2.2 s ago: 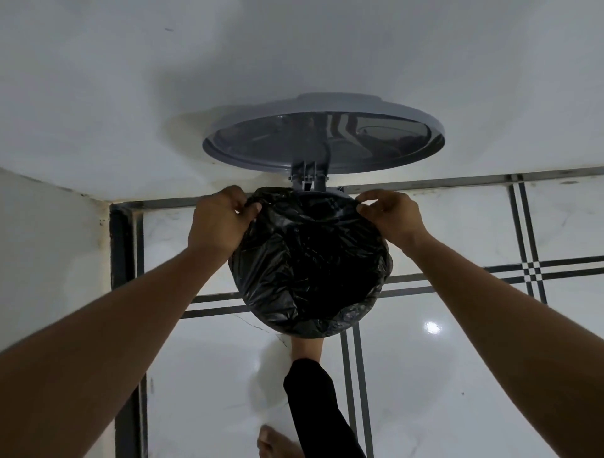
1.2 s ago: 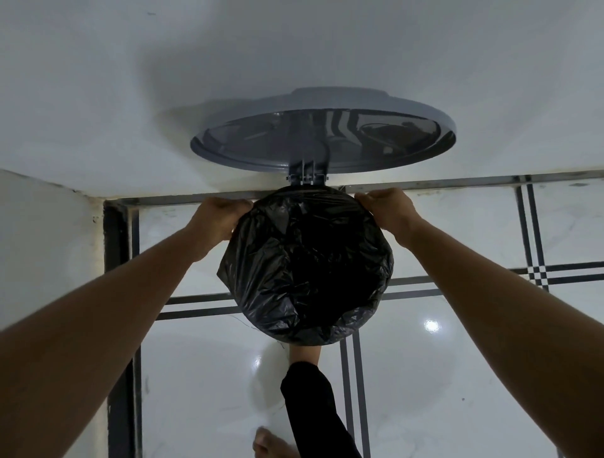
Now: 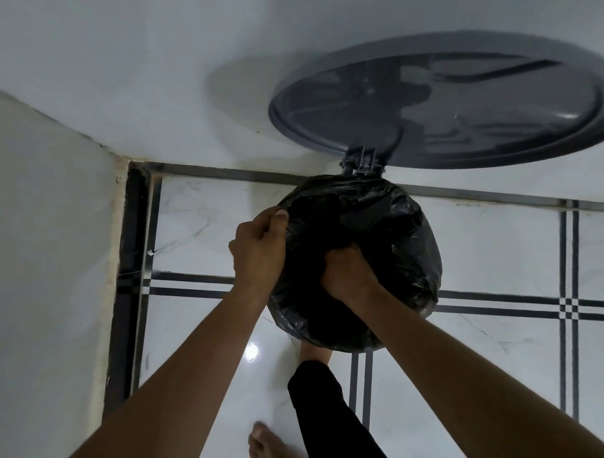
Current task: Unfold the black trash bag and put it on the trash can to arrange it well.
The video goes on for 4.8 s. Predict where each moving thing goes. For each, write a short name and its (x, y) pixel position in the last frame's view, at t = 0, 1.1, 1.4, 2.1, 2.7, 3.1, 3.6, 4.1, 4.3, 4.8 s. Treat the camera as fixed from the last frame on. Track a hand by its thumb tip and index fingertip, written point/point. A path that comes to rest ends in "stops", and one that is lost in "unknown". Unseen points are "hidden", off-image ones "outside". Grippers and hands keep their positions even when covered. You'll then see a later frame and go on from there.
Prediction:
black trash bag: (357, 262) (348, 265) (344, 261) (351, 264) (352, 266) (349, 262) stops
left hand: (279, 209)/(294, 207) (319, 210)/(331, 188) (313, 177)/(318, 173) (266, 256)/(260, 245) (292, 304)/(270, 280) (292, 332)/(262, 276) (272, 306)/(278, 300) (287, 307)/(288, 293) (295, 349)/(283, 294) (309, 337)/(300, 326)
right hand: (331, 267)/(332, 272) (396, 208)/(386, 186) (392, 184)/(383, 179) (444, 269)/(435, 262) (424, 305)/(425, 290) (410, 331)/(413, 304) (432, 298)/(421, 294) (416, 319)/(416, 289) (408, 338)/(407, 304) (400, 339)/(401, 325)

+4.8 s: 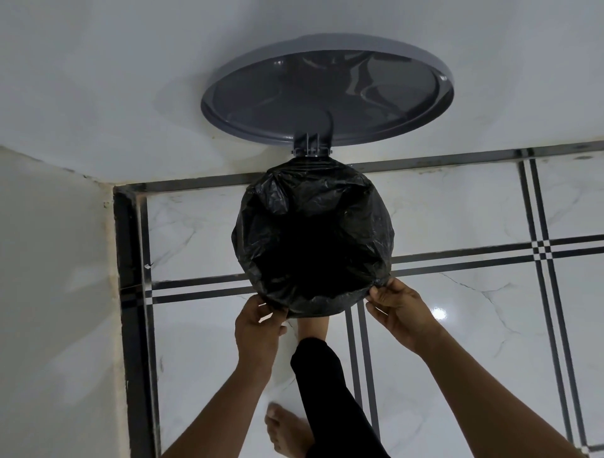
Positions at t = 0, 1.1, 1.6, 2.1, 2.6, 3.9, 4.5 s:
left hand: (288, 306)/(279, 299) (245, 274)/(251, 266) (248, 255)/(253, 252) (237, 248)/(246, 253) (226, 245)/(248, 250) (233, 244)/(248, 247) (236, 244)/(248, 247)
right hand: (370, 295)/(368, 283) (389, 242)/(383, 244) (386, 253)/(383, 251) (391, 233)/(367, 252) (401, 228)/(398, 236) (299, 248)/(303, 248) (302, 244)/(306, 243)

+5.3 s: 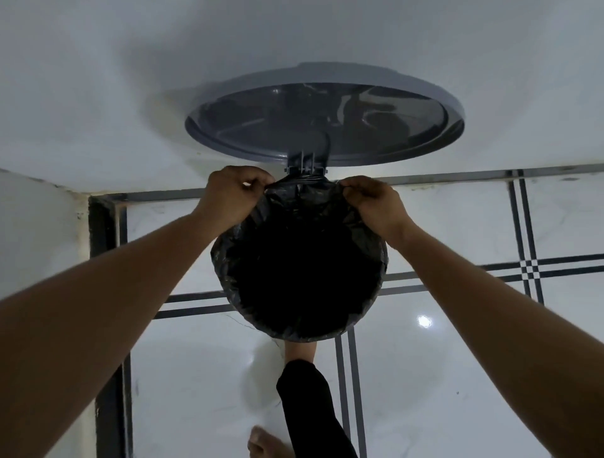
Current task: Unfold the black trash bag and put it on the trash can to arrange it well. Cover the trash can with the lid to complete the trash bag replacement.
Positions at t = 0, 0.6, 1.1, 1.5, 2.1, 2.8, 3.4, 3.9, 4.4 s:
black trash bag: (300, 259) (300, 258) (305, 260) (303, 259) (303, 258) (303, 257) (308, 271) stops
gray round trash can lid: (325, 116) (325, 116) (325, 116) (325, 116) (325, 116) (325, 116) (325, 116) (342, 146) (312, 248)
left hand: (259, 183)/(272, 181) (214, 269)/(216, 260) (223, 283)/(230, 284) (227, 279)/(237, 281) (215, 275)/(239, 279) (210, 273)/(242, 280) (267, 208)/(234, 166) (324, 168)/(334, 104) (300, 350)/(300, 295)
right hand: (347, 193)/(336, 189) (386, 252)/(377, 244) (392, 272)/(387, 266) (388, 268)/(375, 276) (391, 272)/(366, 286) (392, 274)/(369, 281) (437, 204)/(436, 195) (390, 173)/(385, 123) (351, 353)/(356, 284)

